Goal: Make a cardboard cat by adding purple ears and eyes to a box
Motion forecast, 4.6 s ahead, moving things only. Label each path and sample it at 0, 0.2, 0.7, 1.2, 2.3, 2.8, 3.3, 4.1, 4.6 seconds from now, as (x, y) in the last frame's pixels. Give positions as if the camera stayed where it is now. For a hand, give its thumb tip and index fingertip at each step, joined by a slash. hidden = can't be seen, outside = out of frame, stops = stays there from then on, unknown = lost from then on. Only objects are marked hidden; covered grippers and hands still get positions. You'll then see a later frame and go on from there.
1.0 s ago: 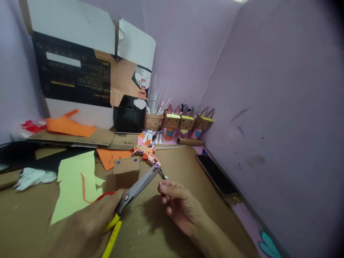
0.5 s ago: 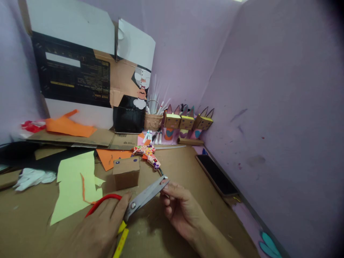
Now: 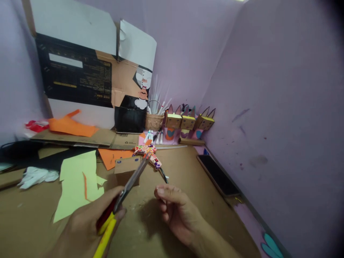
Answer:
scissors with yellow and red handles: (121, 197) (124, 194) (129, 201) (129, 201) (99, 188) (108, 199) (128, 205) (145, 212) (150, 217)
tiny paper cutout: (156, 190) (144, 204) (139, 210) (137, 211) hidden (144, 205) (142, 214) hidden hidden
left hand: (124, 207)/(128, 195) (133, 204)/(133, 188) (136, 207)/(138, 192) (136, 207)/(137, 193) (106, 192)/(105, 183) (115, 200)/(119, 186) (129, 212)/(135, 195) (133, 225)/(151, 213) (131, 224)/(150, 210)
right hand: (157, 192)/(157, 190) (146, 206)/(146, 203) (135, 212)/(139, 212) (134, 214)/(138, 213) (150, 233)/(137, 227) (145, 212)/(145, 208) (140, 219)/(145, 217) (146, 228)/(143, 233) (141, 228)/(141, 232)

